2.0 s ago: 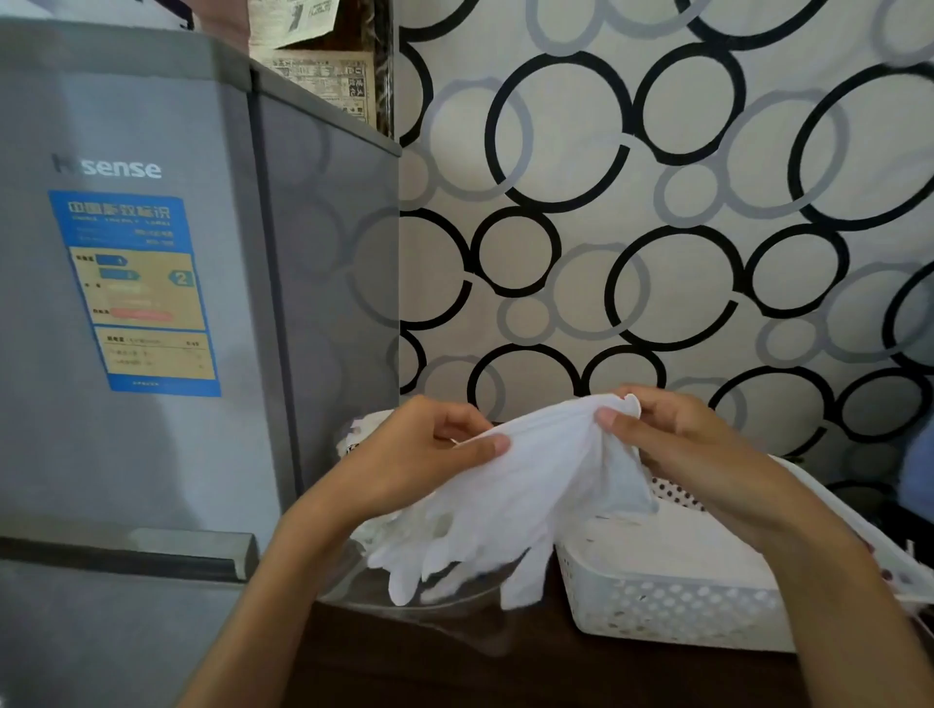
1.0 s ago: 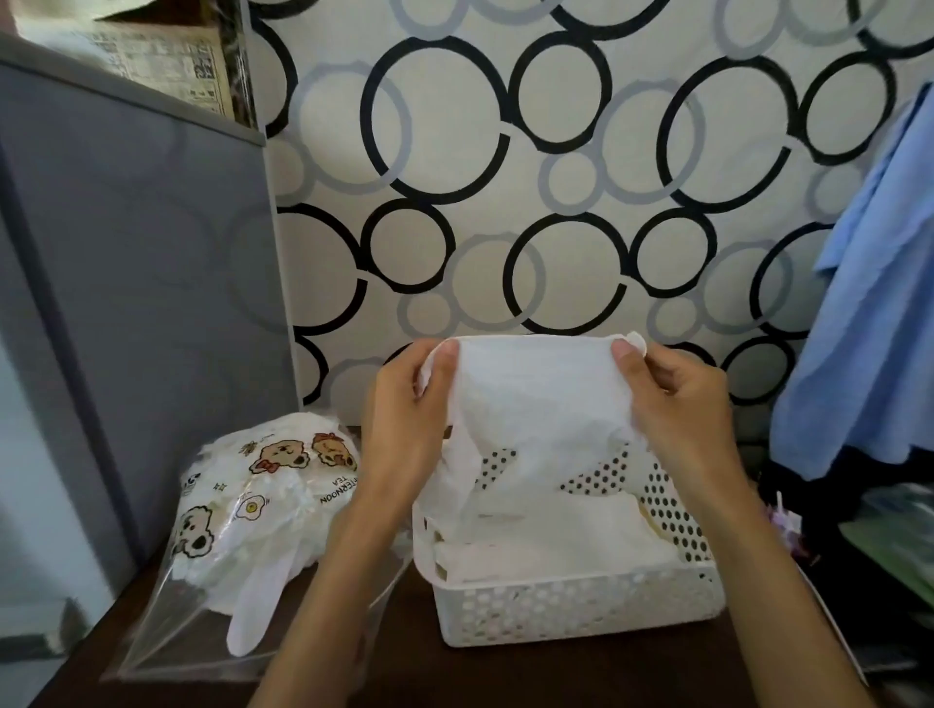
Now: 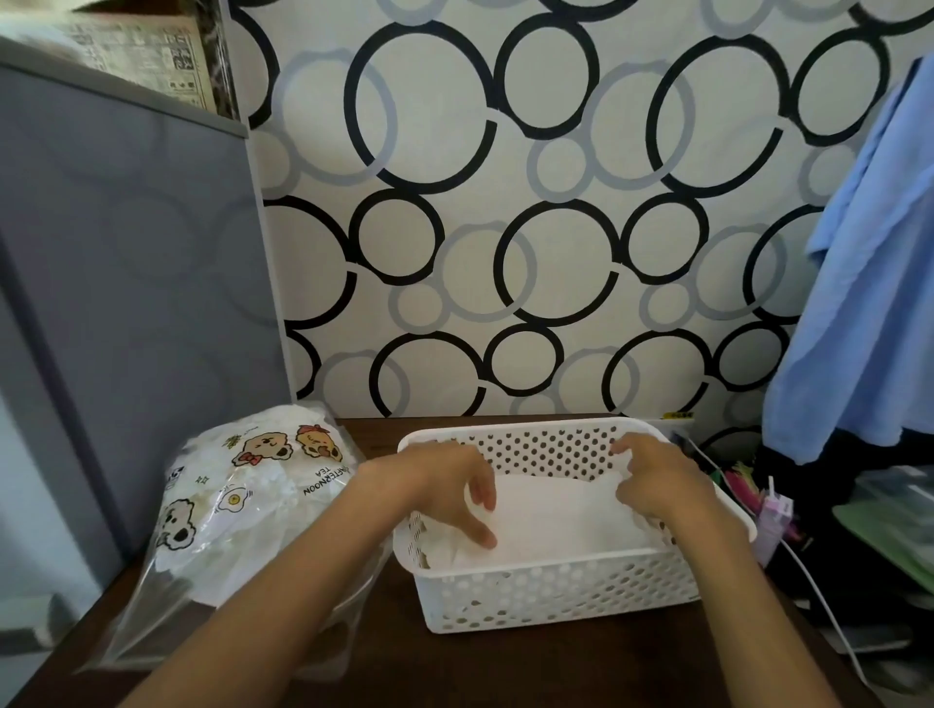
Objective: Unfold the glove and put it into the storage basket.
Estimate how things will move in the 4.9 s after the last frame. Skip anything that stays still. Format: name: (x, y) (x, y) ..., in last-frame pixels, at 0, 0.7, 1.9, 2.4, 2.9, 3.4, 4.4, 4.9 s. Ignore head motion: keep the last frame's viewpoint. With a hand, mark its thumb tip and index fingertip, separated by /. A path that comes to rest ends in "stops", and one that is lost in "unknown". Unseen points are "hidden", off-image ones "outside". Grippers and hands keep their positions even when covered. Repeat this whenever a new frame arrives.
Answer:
white glove: hidden hidden (218, 608) (252, 538) (277, 491) (298, 523) (379, 472) (499, 367)
left hand: (499, 535)/(499, 499) (380, 479)/(395, 441) (218, 522)/(243, 509) (287, 459)/(301, 460) (237, 426)/(245, 430) (279, 463)/(301, 451) (347, 427)/(371, 435) (423, 292)/(442, 319)
right hand: (625, 480)/(609, 444) (569, 491)/(537, 463) (277, 524)/(287, 543) (302, 392)/(301, 421) (340, 445)/(315, 447) (346, 533)/(333, 476) (461, 402)/(455, 398) (568, 261)/(565, 266)

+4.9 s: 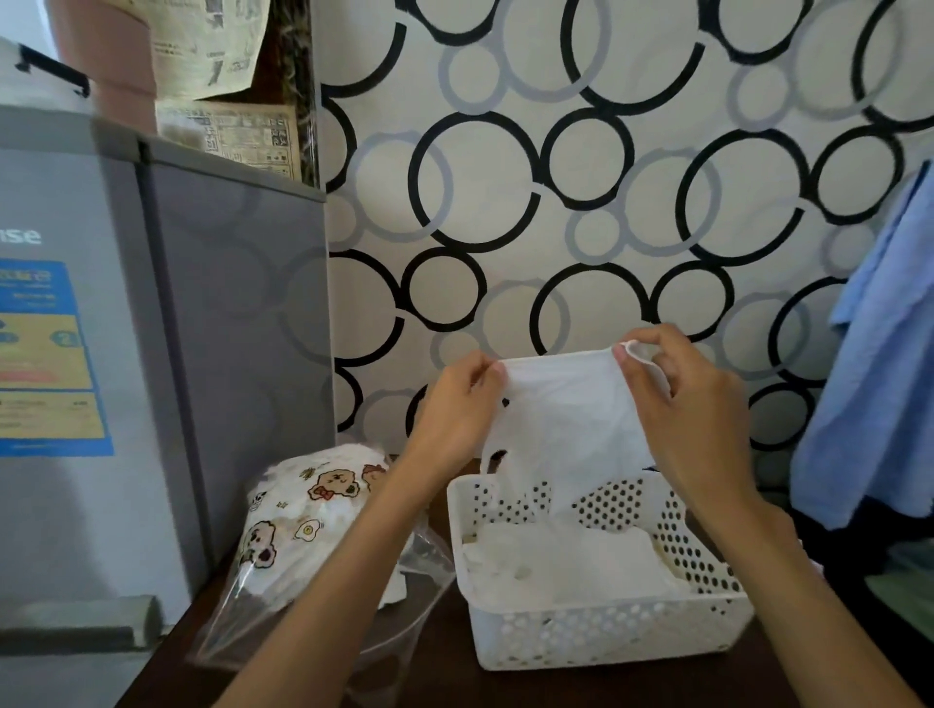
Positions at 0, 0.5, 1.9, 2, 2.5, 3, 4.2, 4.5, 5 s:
white glove: (566, 426) (548, 468) (558, 568) stops
white glove: hidden hidden hidden hidden hidden hidden (345, 536) (373, 620) (388, 559)
left hand: (497, 357)/(509, 379) (499, 380)/(497, 394) (493, 538)/(507, 526) (406, 541)/(422, 498) (319, 542)/(312, 561) (298, 552)/(338, 556) (361, 539)/(366, 512) (342, 558)/(344, 549) (384, 490)/(384, 502)
right hand: (624, 344)/(620, 345) (598, 406)/(594, 416) (591, 559)/(577, 518) (552, 535)/(543, 505) (362, 590)/(368, 581) (314, 575)/(352, 574) (359, 475)/(375, 515) (376, 634)/(378, 560) (449, 476)/(443, 436)

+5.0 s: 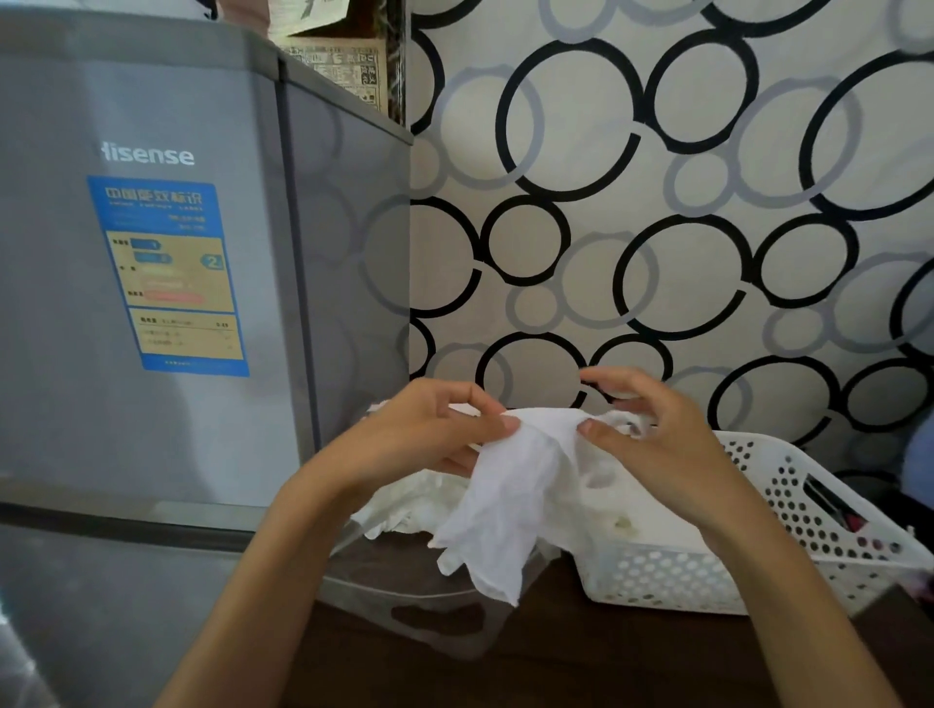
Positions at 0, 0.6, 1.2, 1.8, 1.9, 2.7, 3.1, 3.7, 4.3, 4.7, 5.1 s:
white glove: (525, 489) (521, 453) (626, 499) (739, 395) (761, 374) (692, 504) stops
left hand: (518, 423)/(516, 436) (480, 376)/(489, 392) (583, 457)/(592, 430) (626, 348)/(628, 361) (628, 337)/(634, 351) (627, 447)/(617, 440) (661, 465)/(650, 443) (581, 475)/(583, 433) (416, 505)/(412, 464) (417, 527)/(449, 540) (418, 537)/(447, 465)
right hand: (575, 417)/(570, 377) (505, 429)/(500, 407) (579, 383)/(580, 397) (785, 300)/(771, 331) (792, 286)/(793, 335) (746, 496)/(730, 465) (763, 473)/(756, 436) (697, 486)/(682, 447) (522, 506)/(508, 488) (484, 570)/(474, 543) (456, 535)/(452, 532)

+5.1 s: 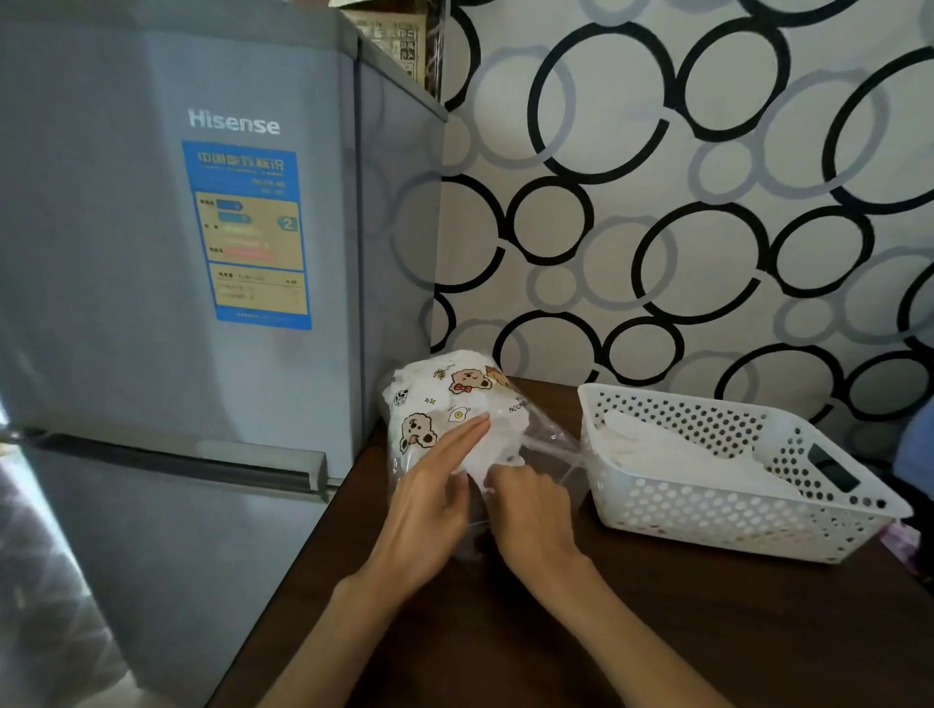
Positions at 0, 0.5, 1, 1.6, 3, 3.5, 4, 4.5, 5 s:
white glove: (493, 455) (516, 477) (517, 439) (612, 373) (767, 340) (706, 444) (697, 464) stops
left hand: (460, 476)/(490, 414) (477, 515)/(482, 431) (503, 399)/(515, 395) (519, 363)/(507, 346) (661, 293)/(666, 314) (659, 395)/(650, 403) (667, 394)/(682, 383) (639, 436)/(645, 432) (630, 493)/(629, 457)
right hand: (492, 478)/(487, 478) (528, 439)/(522, 438) (541, 358)/(515, 374) (653, 364)/(642, 362) (831, 283)/(807, 289) (751, 406)/(753, 427) (772, 454)/(764, 420) (693, 480)/(677, 472) (719, 517)/(698, 464)

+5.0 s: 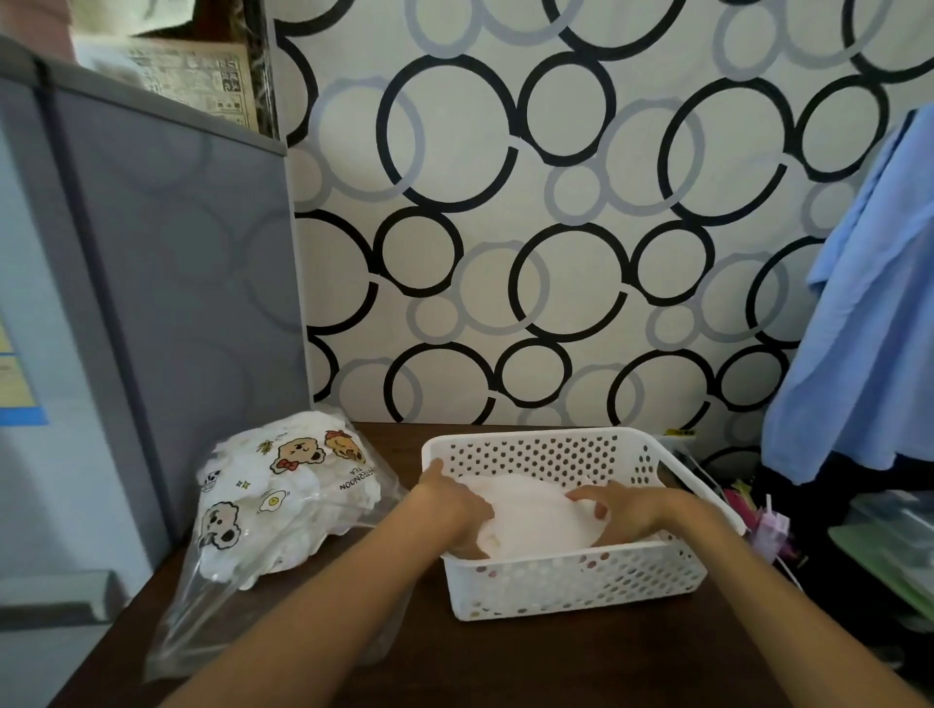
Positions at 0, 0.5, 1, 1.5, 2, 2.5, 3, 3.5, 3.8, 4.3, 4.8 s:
white glove: hidden hidden hidden hidden (267, 599) (256, 548) (282, 559) (324, 535) (371, 510) (548, 434) (561, 418)
left hand: (489, 550)/(494, 503) (294, 540)/(286, 493) (291, 496)/(283, 442) (288, 499)/(281, 448) (273, 490)/(292, 517) (300, 538)/(312, 495) (351, 488)/(363, 473) (323, 480)/(351, 477) (357, 445)/(367, 477) (463, 377)/(484, 407) (457, 345)/(470, 377)
right hand: (582, 559)/(567, 498) (362, 549)/(345, 538) (283, 523)/(300, 516) (299, 602)/(322, 611) (330, 550)/(333, 553) (353, 454)/(368, 463) (368, 428)/(377, 436) (451, 437)/(440, 432) (464, 402)/(459, 411) (641, 346)/(636, 349) (642, 332)/(638, 348)

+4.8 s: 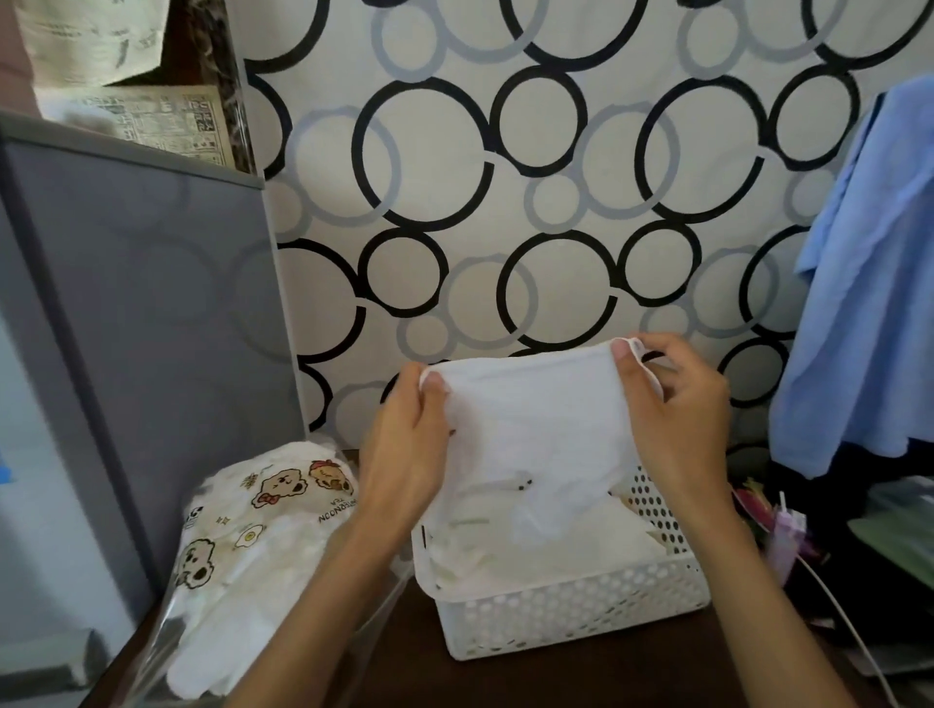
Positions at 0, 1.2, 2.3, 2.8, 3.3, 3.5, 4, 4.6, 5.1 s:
white glove: (533, 438) (536, 535) (441, 572) stops
white glove: hidden hidden hidden (306, 554) (266, 516) (268, 506) (285, 481) (369, 497) (448, 496)
left hand: (433, 366)/(448, 399) (498, 579)/(487, 496) (240, 589)/(289, 539) (298, 530)/(304, 516) (268, 454)/(291, 466) (255, 424)/(282, 440) (225, 401)/(262, 407) (353, 425)/(338, 412) (404, 427)/(416, 462)
right hand: (622, 338)/(618, 355) (583, 578)/(563, 515) (293, 571)/(304, 564) (294, 505)/(291, 508) (264, 539)/(286, 508) (267, 537)/(297, 478) (328, 505)/(333, 490) (413, 403)/(397, 412) (470, 423)/(478, 392)

